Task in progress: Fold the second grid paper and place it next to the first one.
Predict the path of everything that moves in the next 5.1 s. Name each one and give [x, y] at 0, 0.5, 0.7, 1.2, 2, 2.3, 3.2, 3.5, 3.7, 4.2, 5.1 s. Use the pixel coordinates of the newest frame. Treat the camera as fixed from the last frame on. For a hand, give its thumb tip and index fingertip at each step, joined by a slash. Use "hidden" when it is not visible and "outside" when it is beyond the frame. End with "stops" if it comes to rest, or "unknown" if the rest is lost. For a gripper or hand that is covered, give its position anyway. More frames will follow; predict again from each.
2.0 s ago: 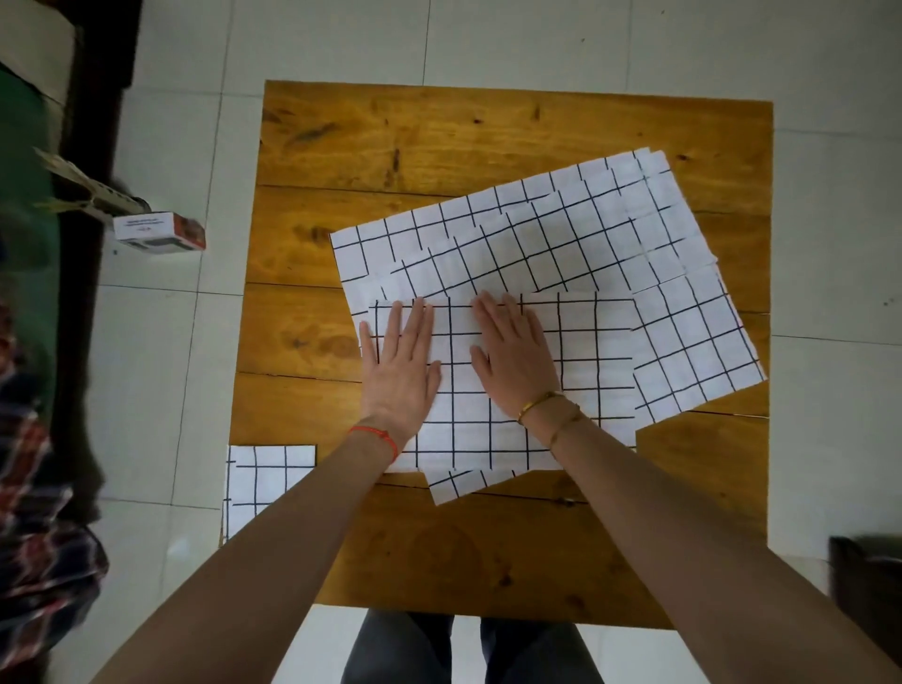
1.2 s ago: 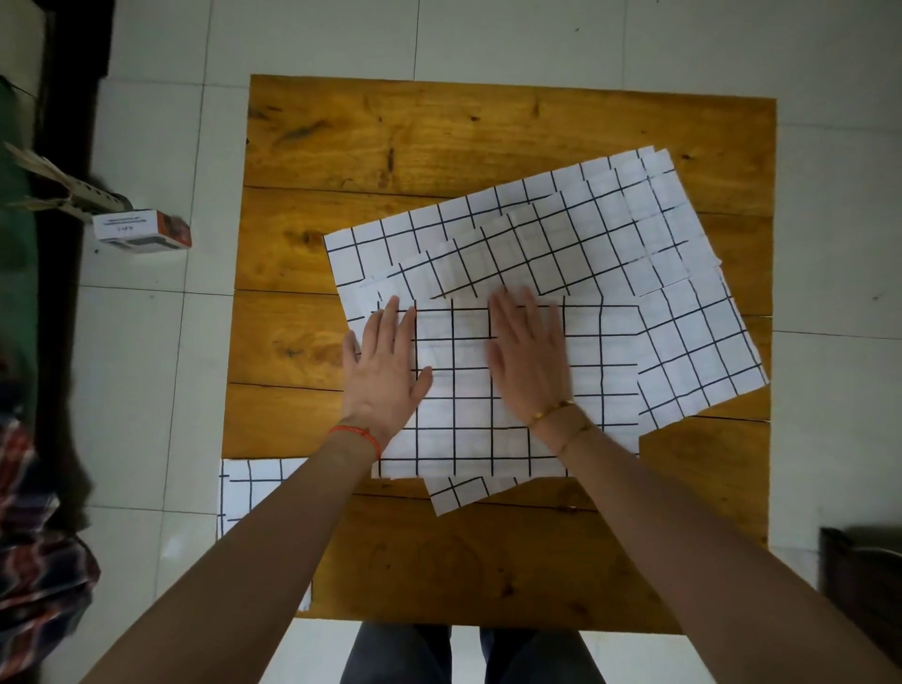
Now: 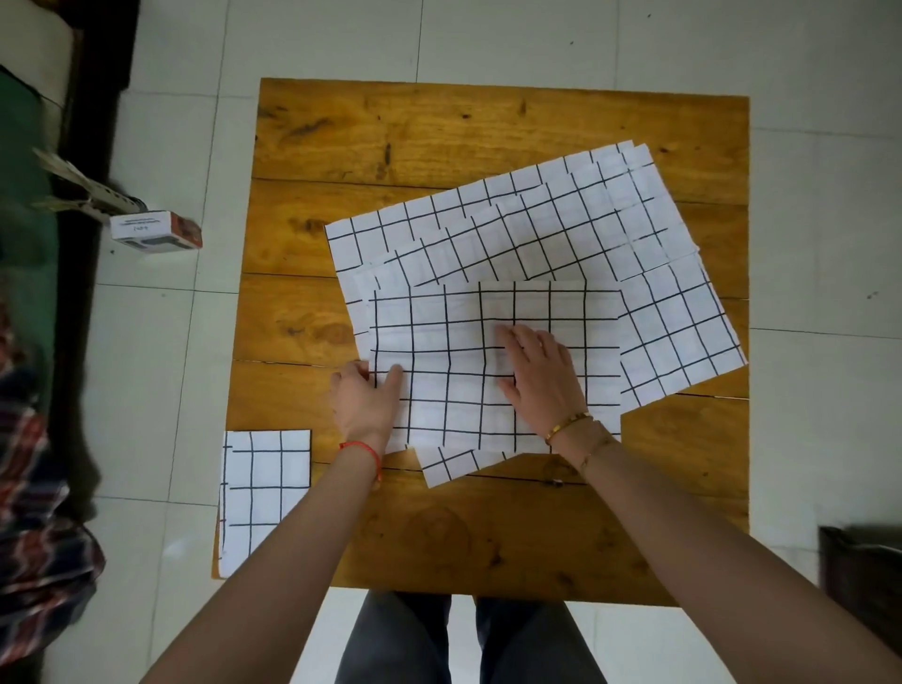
white grid paper: [493, 367] [471, 375] [483, 376] [515, 375] [505, 374] [511, 375] [505, 377] [507, 379] [507, 378] [510, 377] [502, 406]
left hand: [397, 362]/[369, 367] [412, 376]/[383, 341] [456, 391]/[435, 339] [528, 395]/[497, 334] [454, 350]/[452, 294] [455, 354]/[451, 294] [441, 488]/[445, 442] [441, 459]/[447, 428] [440, 403]/[432, 380] [450, 377]/[445, 369] [427, 385]/[445, 374]
right hand: [502, 383]/[502, 331] [452, 396]/[456, 339] [453, 390]/[458, 338] [595, 358]/[595, 341] [485, 336]/[478, 296] [559, 327]/[561, 298] [494, 346]/[491, 308] [539, 329]/[542, 307] [585, 346]/[595, 345] [553, 362]/[567, 357] [574, 381]/[564, 364]

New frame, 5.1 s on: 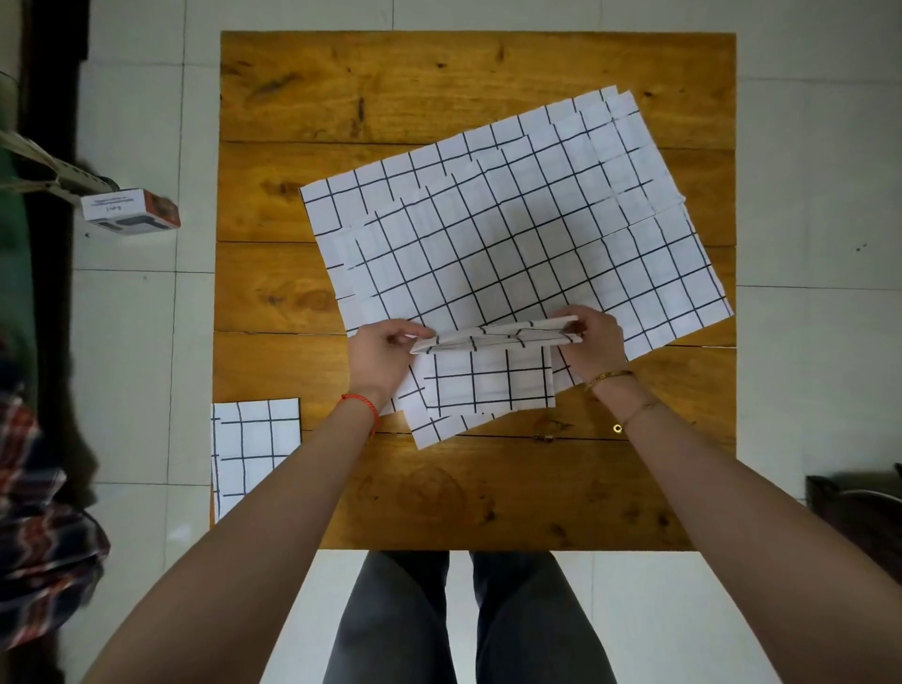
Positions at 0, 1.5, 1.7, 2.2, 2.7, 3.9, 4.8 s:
white grid paper: [490, 364] [490, 371] [486, 372] [487, 370] [484, 373] [425, 412] [346, 455]
left hand: [414, 347]/[431, 334] [429, 399]/[427, 350] [431, 421]/[434, 377] [430, 464]/[433, 417] [430, 424]/[423, 417] [393, 438]/[386, 431] [294, 482]/[283, 453]
right hand: [561, 336]/[551, 320] [545, 362]/[546, 328] [513, 385]/[510, 349] [531, 448]/[522, 412] [531, 350]/[528, 345] [449, 407]/[444, 411] [372, 457]/[383, 466]

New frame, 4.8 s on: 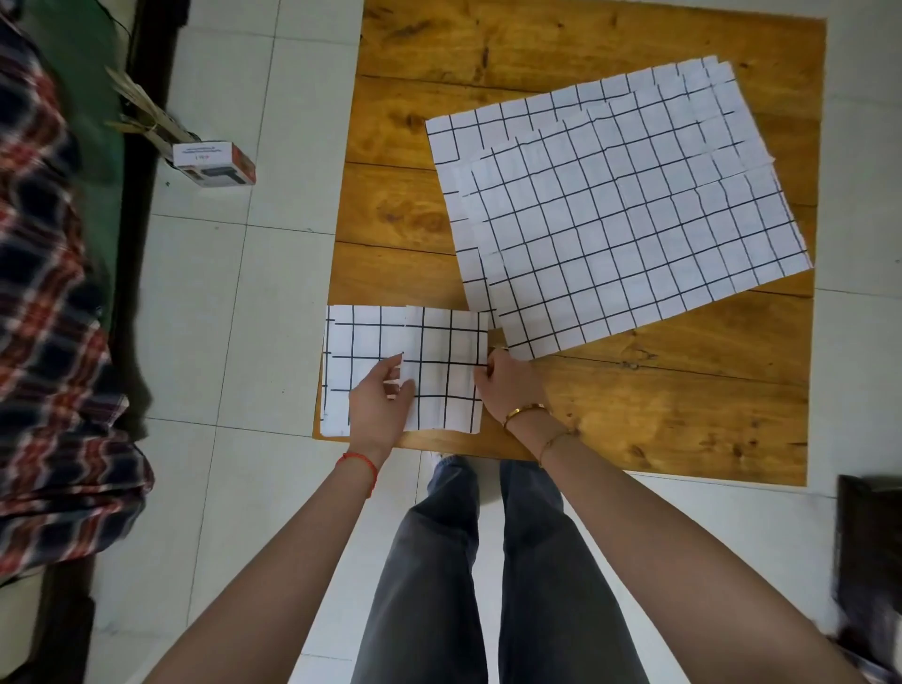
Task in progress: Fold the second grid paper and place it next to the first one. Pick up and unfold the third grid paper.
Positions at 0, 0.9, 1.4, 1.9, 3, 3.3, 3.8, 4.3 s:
white grid paper: [623, 226] [623, 226] [633, 210] [679, 187] [723, 121] [745, 112] [766, 92] [626, 211]
left hand: [408, 377]/[395, 354] [481, 327]/[490, 300] [535, 325]/[549, 283] [665, 234]/[658, 231] outside outside unknown
right hand: [478, 363]/[486, 374] [545, 347]/[559, 326] [606, 320]/[608, 317] [706, 284]/[718, 214] outside outside outside outside

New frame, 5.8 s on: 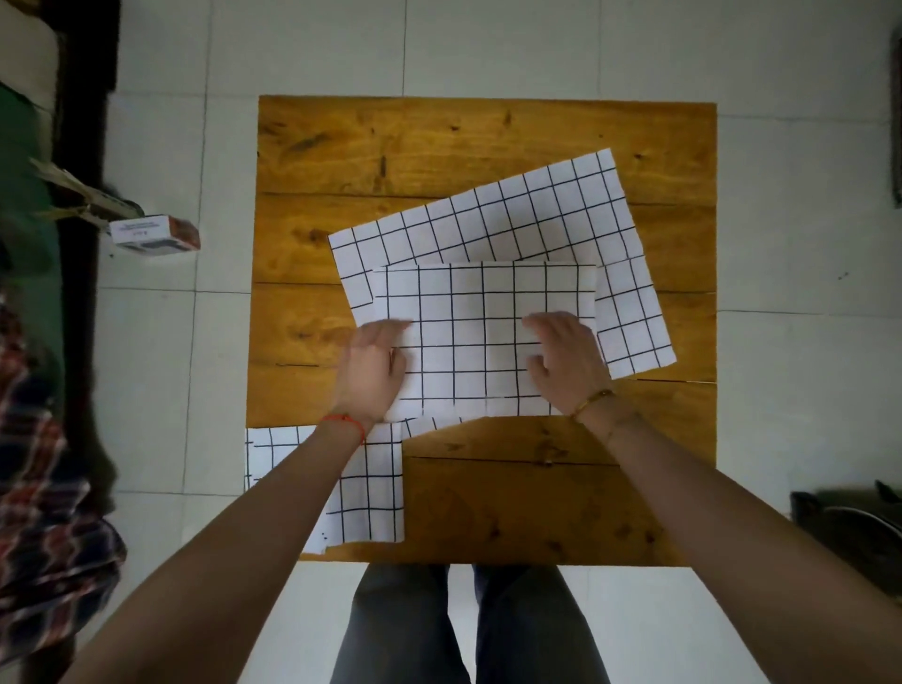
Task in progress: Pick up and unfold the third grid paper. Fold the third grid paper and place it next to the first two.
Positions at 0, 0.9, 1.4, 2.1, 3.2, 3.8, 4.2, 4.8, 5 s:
left hand: [393, 350]/[407, 324] [410, 317]/[396, 269] [395, 323]/[373, 308] [388, 337]/[371, 341] [499, 349]/[484, 306] [459, 335]/[448, 279] [461, 334]/[448, 277] [454, 376]/[446, 333] [450, 431]/[441, 390]
right hand: [535, 352]/[527, 319] [530, 295]/[542, 265] [539, 307]/[552, 273] [495, 355]/[493, 310] [576, 341]/[571, 322] [471, 334]/[466, 288] [534, 315]/[543, 280] [482, 329]/[479, 290] [485, 330]/[480, 289]

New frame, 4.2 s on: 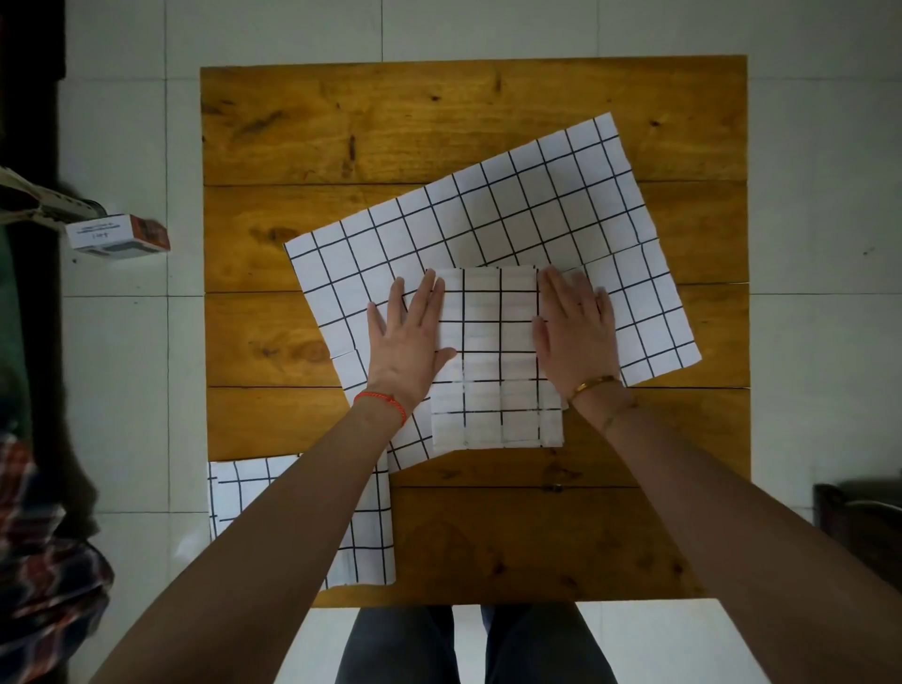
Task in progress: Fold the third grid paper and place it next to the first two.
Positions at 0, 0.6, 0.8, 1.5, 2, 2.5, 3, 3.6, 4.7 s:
white grid paper: [496, 358] [491, 360] [492, 362] [493, 362] [497, 354] [492, 364] [503, 387] [499, 402] [489, 404]
left hand: [453, 342]/[434, 276] [446, 393]/[435, 342] [444, 457]/[432, 409] [433, 370]/[416, 348] [432, 367]/[429, 357] [427, 367]/[419, 347] [429, 382]/[427, 369] [447, 400]/[431, 363] [447, 450]/[438, 396]
right hand: [538, 317]/[546, 275] [477, 337]/[472, 291] [480, 338]/[472, 290] [569, 337]/[580, 332] [544, 348]/[547, 356] [540, 353]/[548, 365] [560, 370]/[585, 319] [557, 354]/[566, 340] [509, 417]/[504, 369]

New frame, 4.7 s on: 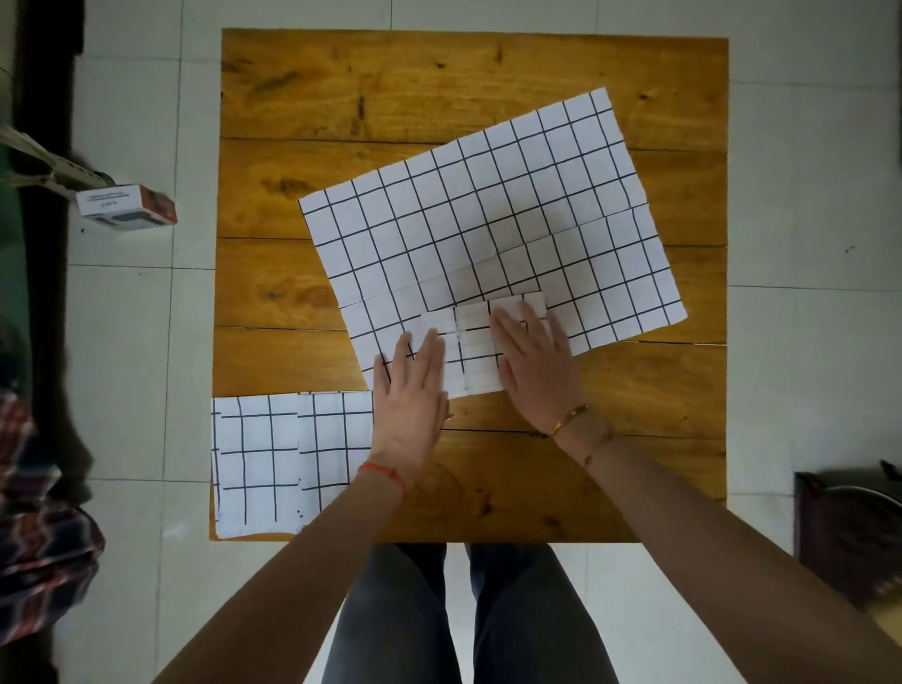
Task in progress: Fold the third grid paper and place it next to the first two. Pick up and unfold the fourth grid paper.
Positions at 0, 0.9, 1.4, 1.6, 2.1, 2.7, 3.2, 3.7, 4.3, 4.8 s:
white grid paper: [482, 347] [486, 347] [487, 351] [485, 357] [470, 378] [435, 454] [434, 460] [429, 469] stops
white grid paper: [490, 245] [490, 245] [490, 245] [490, 245] [490, 245] [490, 245] [490, 245] [490, 245] [504, 222] [533, 178]
left hand: [440, 389]/[434, 338] [436, 409]/[423, 393] [474, 389]/[482, 405] [468, 389]/[476, 403] [448, 387]/[458, 392] [396, 465]/[395, 453] [397, 480]/[387, 444] [383, 467]/[383, 434] [413, 380]/[425, 337] [477, 345]/[490, 305]
right hand: [500, 358]/[497, 315] [542, 338]/[537, 336] [493, 301]/[494, 294] [499, 311]/[502, 313] [506, 361]/[500, 371] [477, 452]/[476, 460] [476, 460]/[480, 469] [498, 438]/[501, 428] [522, 351]/[516, 325] [558, 294]/[561, 266]

